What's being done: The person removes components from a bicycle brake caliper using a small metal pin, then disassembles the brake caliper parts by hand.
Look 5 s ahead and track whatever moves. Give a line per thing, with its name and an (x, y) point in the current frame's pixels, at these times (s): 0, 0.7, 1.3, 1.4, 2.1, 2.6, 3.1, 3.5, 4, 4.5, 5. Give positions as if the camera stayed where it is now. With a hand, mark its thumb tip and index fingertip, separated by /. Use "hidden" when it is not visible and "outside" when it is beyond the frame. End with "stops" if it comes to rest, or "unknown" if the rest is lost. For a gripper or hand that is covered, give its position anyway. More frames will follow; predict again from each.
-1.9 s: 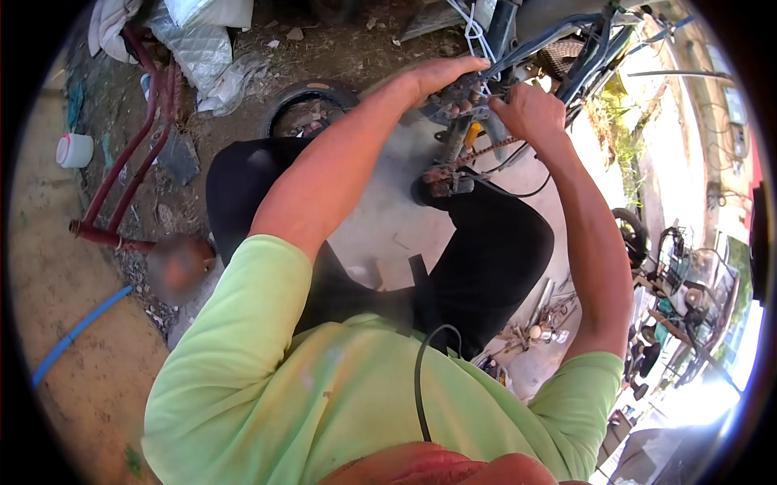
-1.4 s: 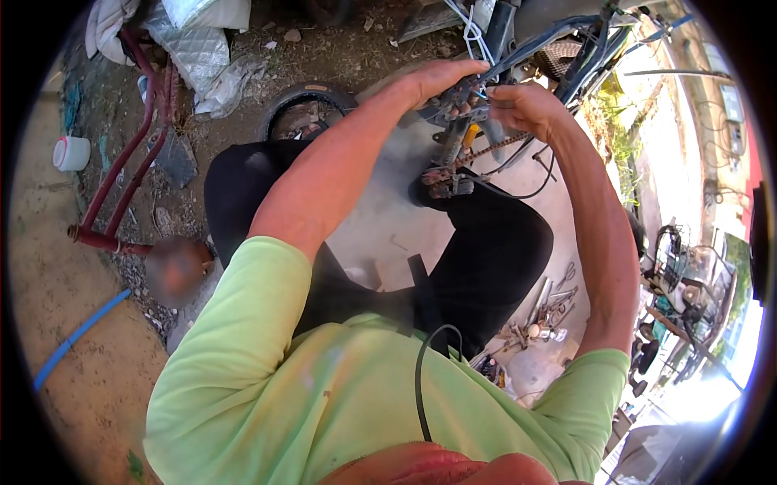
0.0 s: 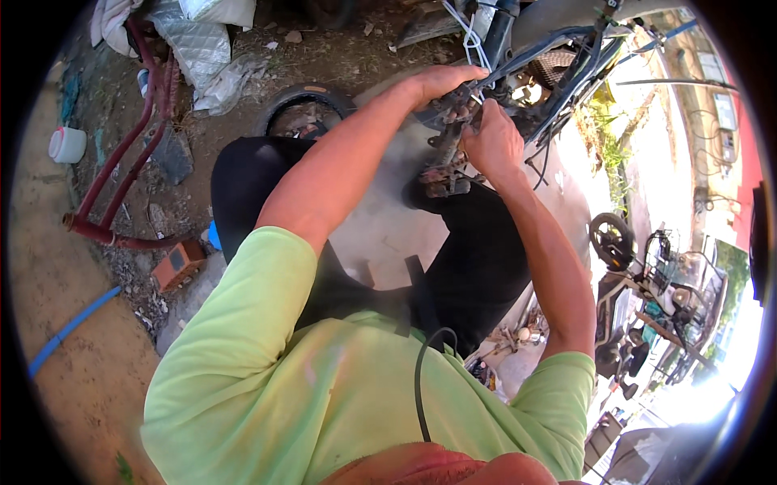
small metal hex key: (477, 101) (479, 101) (476, 108) (476, 109) (472, 117) (497, 99) (478, 121) (460, 141) (482, 106) (479, 102) (477, 113)
right hand: (470, 126)/(483, 116) (492, 89)/(488, 94) (472, 106)/(470, 82) (468, 120)/(463, 95) (459, 131)/(471, 137) (505, 97)/(500, 101) (433, 142)/(436, 136) (451, 142)/(451, 141) (486, 117)/(489, 118) (482, 112)/(485, 109) (478, 126)/(480, 119)

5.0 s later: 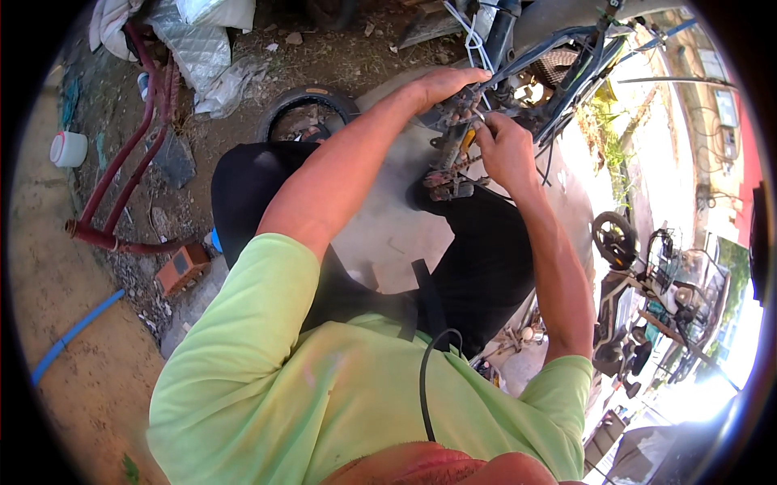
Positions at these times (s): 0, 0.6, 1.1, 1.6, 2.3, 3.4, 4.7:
small metal hex key: (480, 116) (459, 136) (467, 120) (466, 115) (458, 124) (454, 124) hidden
right hand: (481, 129)/(482, 122) (467, 112)/(466, 118) (469, 107)/(466, 114) (469, 106)/(468, 111) (468, 99)/(464, 107) (471, 105)/(458, 114) (474, 98)/(454, 102)

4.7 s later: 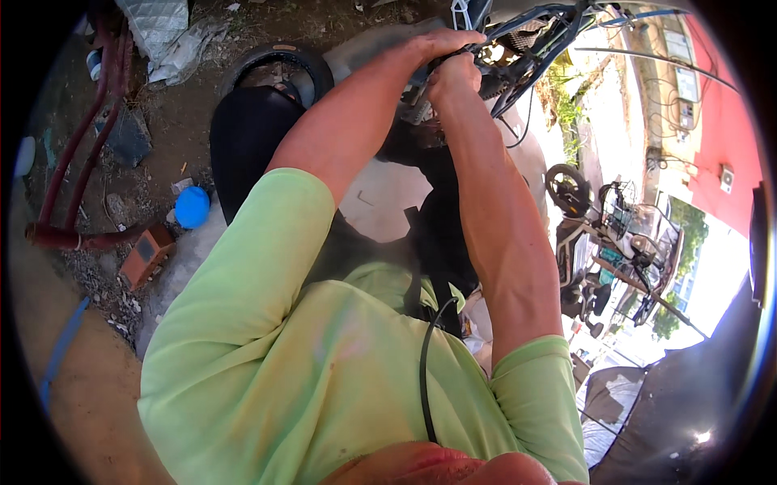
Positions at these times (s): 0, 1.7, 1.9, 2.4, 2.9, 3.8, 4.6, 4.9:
small metal hex key: hidden (445, 84) (443, 78) (458, 73) (455, 68) (444, 73) (451, 70) (455, 69)
left hand: (486, 39)/(476, 54) (459, 28)/(437, 26) (454, 88)/(437, 72) (457, 93)/(447, 80) (461, 67)/(460, 61) (444, 80)/(433, 75) (442, 74)/(430, 70) (450, 74)/(443, 69)
right hand: (467, 59)/(448, 61) (466, 72)/(457, 75) (458, 68)/(450, 71) (463, 67)/(455, 70) (458, 66)/(447, 67) (459, 61)/(449, 62) (471, 62)/(470, 38) (461, 71)/(449, 37)

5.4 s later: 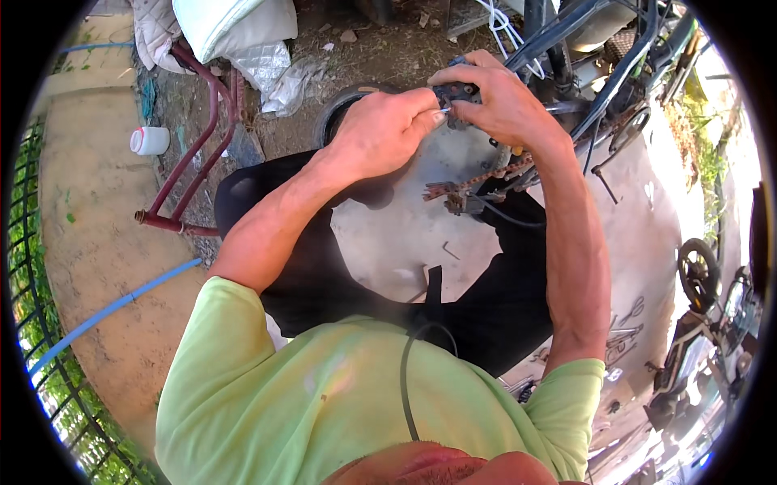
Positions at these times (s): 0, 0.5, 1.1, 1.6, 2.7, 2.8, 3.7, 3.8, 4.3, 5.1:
small metal hex key: (442, 112) (448, 115) (455, 114) (435, 111) (460, 132) (465, 135) hidden hidden hidden hidden
left hand: (436, 117)/(427, 113) (442, 125)/(426, 126) (443, 116)/(425, 123) (481, 63)/(484, 84) (499, 62)/(507, 100) (507, 62)/(517, 105) (519, 73)/(533, 90) (523, 74)/(538, 91) (531, 75)/(543, 94) (524, 75)/(523, 99)
right hand: (463, 108)/(442, 80) (463, 110)/(440, 78) (473, 106)/(483, 95) (446, 106)/(440, 116) (480, 118)/(460, 121) (488, 118)/(466, 122) (501, 111)/(483, 123) (508, 113)/(490, 124) (501, 112)/(488, 115) (507, 108)/(500, 122)

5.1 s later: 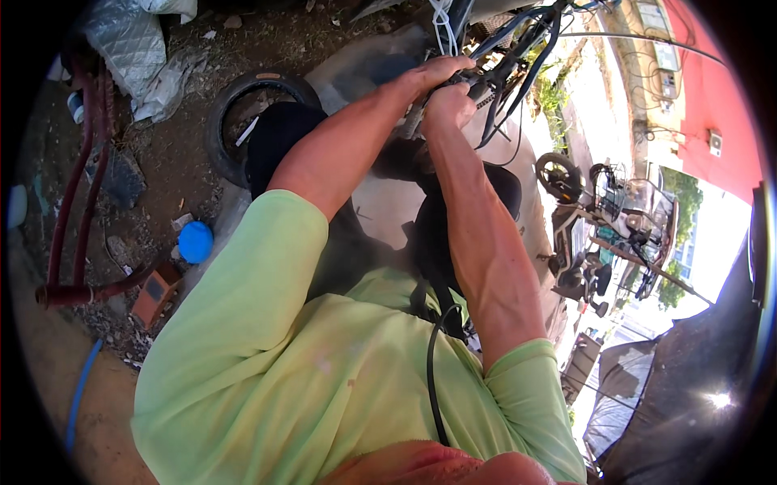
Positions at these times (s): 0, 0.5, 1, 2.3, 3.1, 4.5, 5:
right hand: (467, 83)/(447, 92) (464, 83)/(447, 94) (464, 81)/(446, 93) (459, 90)/(443, 103) (455, 94)/(442, 106) stops

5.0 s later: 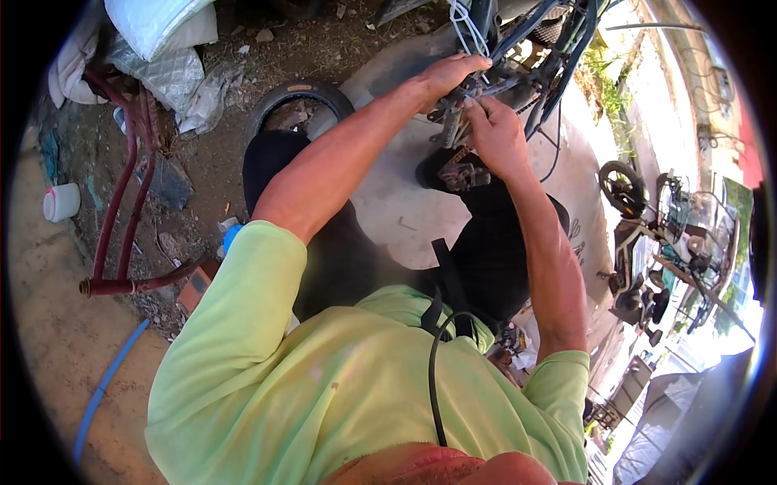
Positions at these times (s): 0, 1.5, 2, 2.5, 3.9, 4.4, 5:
right hand: (471, 102)/(473, 112) (505, 79)/(489, 82) (500, 73)/(485, 86) (527, 103)/(491, 87) (507, 72)/(497, 84) (479, 94)/(468, 103) (484, 86)/(488, 83)

